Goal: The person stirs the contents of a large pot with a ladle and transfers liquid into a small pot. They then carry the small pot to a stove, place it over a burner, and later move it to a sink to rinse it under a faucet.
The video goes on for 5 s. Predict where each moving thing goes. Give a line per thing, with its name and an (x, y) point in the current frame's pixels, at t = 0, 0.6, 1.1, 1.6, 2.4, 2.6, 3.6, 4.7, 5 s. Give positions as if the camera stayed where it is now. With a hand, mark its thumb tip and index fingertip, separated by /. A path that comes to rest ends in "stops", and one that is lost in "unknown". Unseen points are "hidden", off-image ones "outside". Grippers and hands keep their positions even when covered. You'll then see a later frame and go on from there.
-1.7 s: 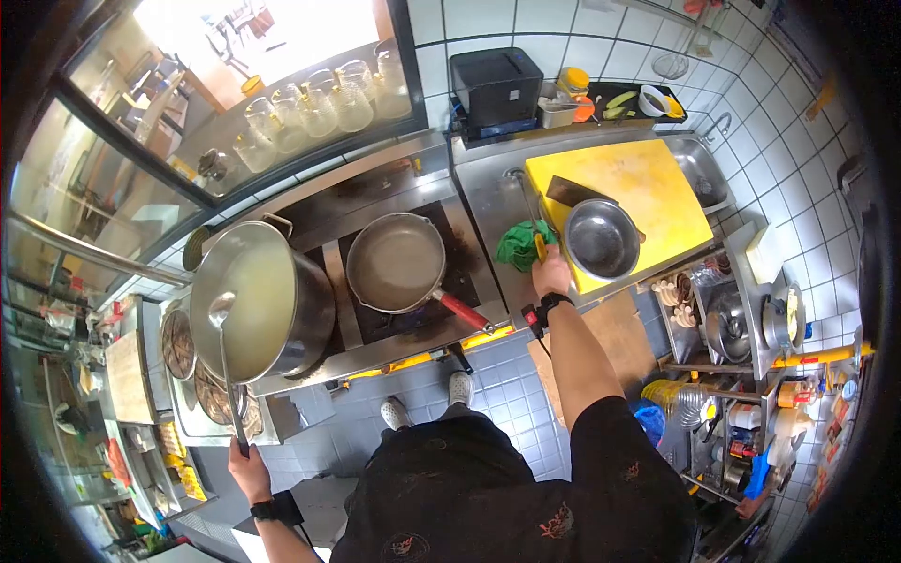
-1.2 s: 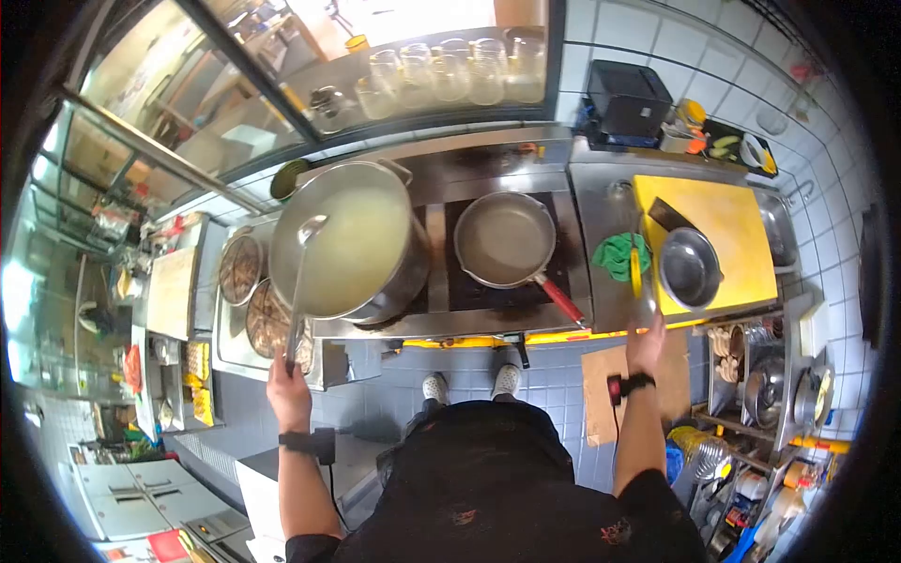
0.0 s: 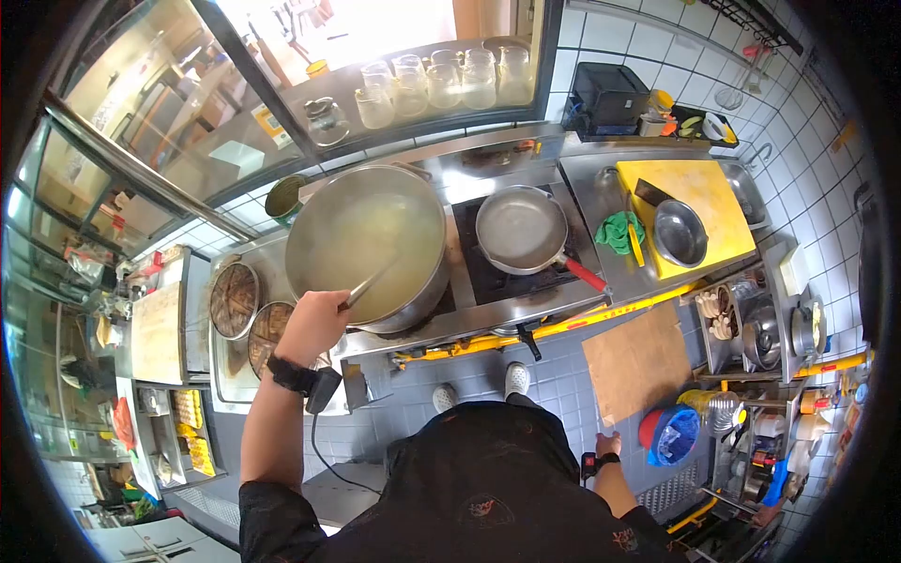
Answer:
long steel ladle: (369, 283) (312, 294) (343, 242) (349, 303) (354, 246) (371, 275) (373, 259) (367, 264) (312, 306)
left hand: (347, 308)/(345, 305) (269, 312)/(277, 303) (324, 261)/(321, 261) (311, 312)/(314, 303) (333, 263)/(331, 262) (334, 290)/(331, 288) (341, 281)/(337, 280) (339, 282)/(335, 278) (280, 316)/(277, 309)

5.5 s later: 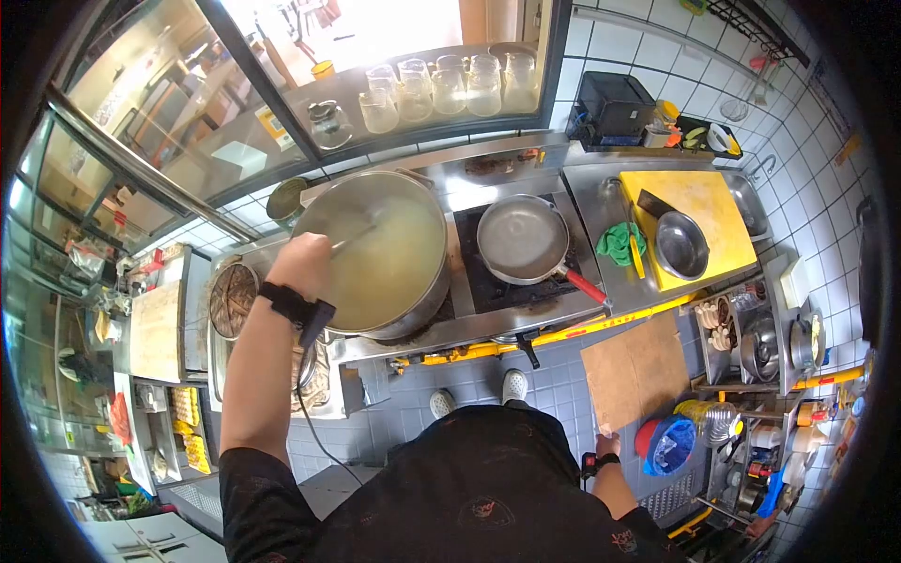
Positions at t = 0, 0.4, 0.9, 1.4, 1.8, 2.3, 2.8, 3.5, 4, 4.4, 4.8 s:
long steel ladle: (342, 243) (355, 307) (294, 298) (304, 309) (355, 311) (360, 296) (323, 303) (306, 305) (325, 312) (325, 310) (313, 293)
left hand: (318, 260)/(317, 262) (315, 320)/(316, 313) (269, 317)/(266, 314) (284, 337)/(280, 331) (331, 339)/(326, 337) (327, 351)/(334, 347) (309, 382)/(313, 372) (310, 401)/(293, 381) (328, 405)/(312, 384) (326, 405)/(310, 384) (318, 383)/(302, 362)
right hand: (596, 435)/(606, 432) (593, 438)/(591, 436) (591, 434)/(605, 432) (587, 443)/(590, 433) (598, 435)/(598, 428) (599, 437)/(598, 433) (599, 426)/(603, 421) (595, 431)/(607, 423) (593, 426)/(609, 415) (590, 431)/(605, 420) (608, 403)/(606, 402)

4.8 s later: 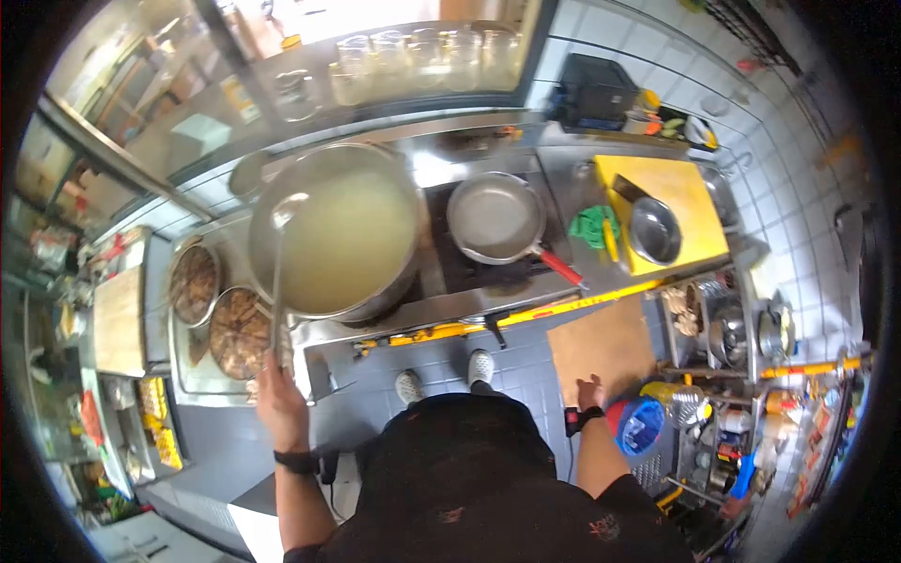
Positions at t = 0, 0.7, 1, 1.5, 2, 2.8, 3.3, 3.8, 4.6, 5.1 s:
long steel ladle: (277, 274) (271, 273) (271, 276) (270, 278) (271, 279) (276, 270) (277, 275) (288, 268) (320, 290) (319, 287)
yellow-handled ladle: (601, 211) (601, 211) (601, 211) (601, 211) (601, 211) (601, 211) (600, 206) (645, 201) (563, 230) (483, 241)
left hand: (285, 373)/(267, 350) (293, 367)/(275, 348) (292, 367)/(274, 350) (290, 368)/(272, 349) (290, 368)/(274, 351) (291, 368)/(274, 347) (296, 363)/(283, 351) (295, 328)/(286, 323) (304, 312)/(310, 315) (284, 357)/(294, 347)
right hand: (579, 385)/(577, 384) (566, 406)/(566, 406) (559, 398)/(562, 406) (557, 402)/(559, 409) (556, 412)/(560, 415) (615, 285)/(628, 280) (597, 238)/(601, 239) (650, 238)/(645, 245) (580, 320)/(583, 310) (522, 323)/(524, 302)

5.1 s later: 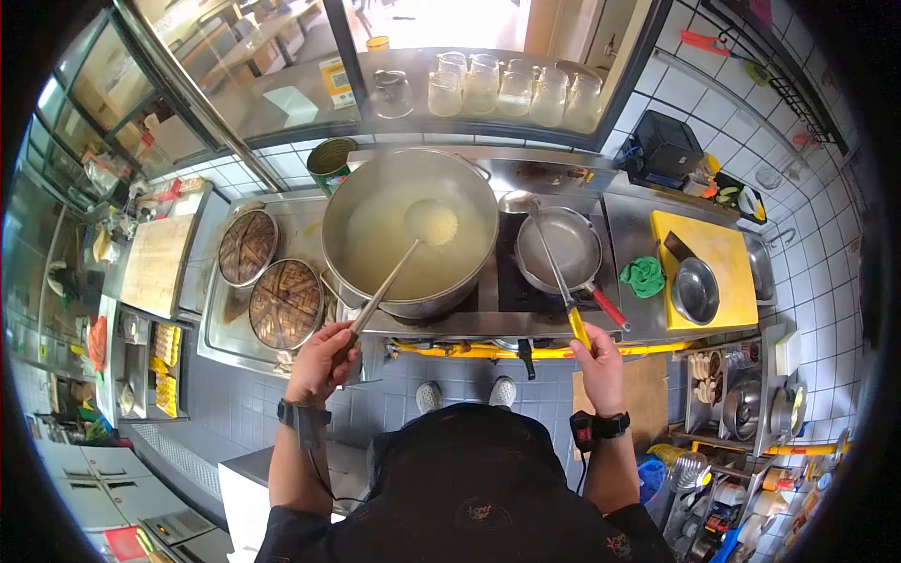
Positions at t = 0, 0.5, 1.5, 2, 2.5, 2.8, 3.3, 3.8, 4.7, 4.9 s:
long steel ladle: (394, 273) (374, 276) (378, 280) (378, 279) (379, 279) (379, 277) (374, 277) (367, 270) stops
yellow-handled ladle: (553, 265) (517, 258) (503, 261) (496, 271) (464, 253) (489, 267) (495, 264) (489, 279) (519, 265) (544, 262)
left hand: (344, 330)/(355, 324) (340, 365)/(337, 345) (338, 372)/(332, 349) (335, 370)/(331, 347) (333, 368)/(330, 345) (334, 369)/(330, 345) (342, 370)/(335, 348) (350, 369)/(354, 367) (359, 371)/(358, 374) (360, 370)/(359, 373)
right hand: (572, 346)/(576, 328) (551, 335)/(558, 313) (534, 329)/(541, 306) (531, 336)/(535, 313) (502, 320)/(507, 295) (518, 328)/(524, 303) (522, 334)/(527, 311) (521, 349)/(527, 327) (537, 352)/(547, 326) (549, 351)/(560, 329)

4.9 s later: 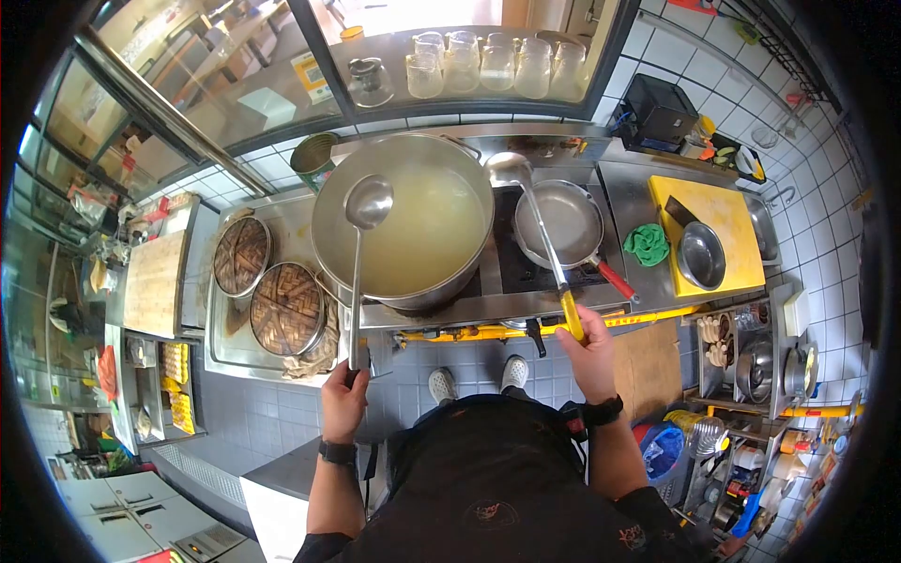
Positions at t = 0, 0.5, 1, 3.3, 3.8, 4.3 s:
yellow-handled ladle: (546, 242) (578, 245) (706, 272) (695, 277) stops
right hand: (559, 333)/(568, 309) (579, 341)/(583, 320) (688, 316)/(675, 303) unknown

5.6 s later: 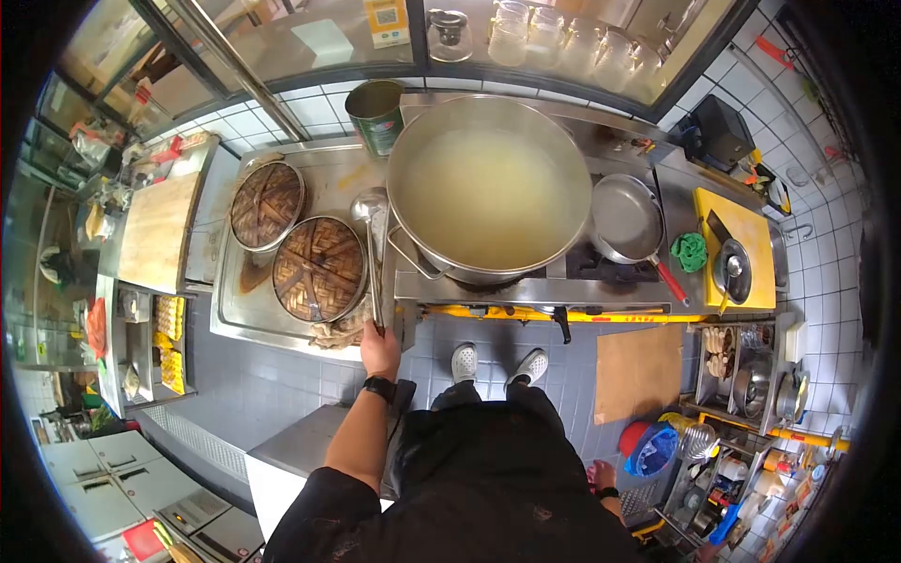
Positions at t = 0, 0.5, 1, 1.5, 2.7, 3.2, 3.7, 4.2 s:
left hand: (387, 329)/(379, 326) (389, 341)/(376, 329) (444, 361)/(443, 351) (652, 502)/(658, 499) outside outside (701, 541)/(702, 540) (699, 539)/(700, 536)
right hand: (593, 461)/(589, 463) (590, 461)/(589, 459) (566, 497)/(560, 499) (556, 549)/(541, 545) outside outside (649, 554)/(648, 554) (678, 554)/(677, 555)

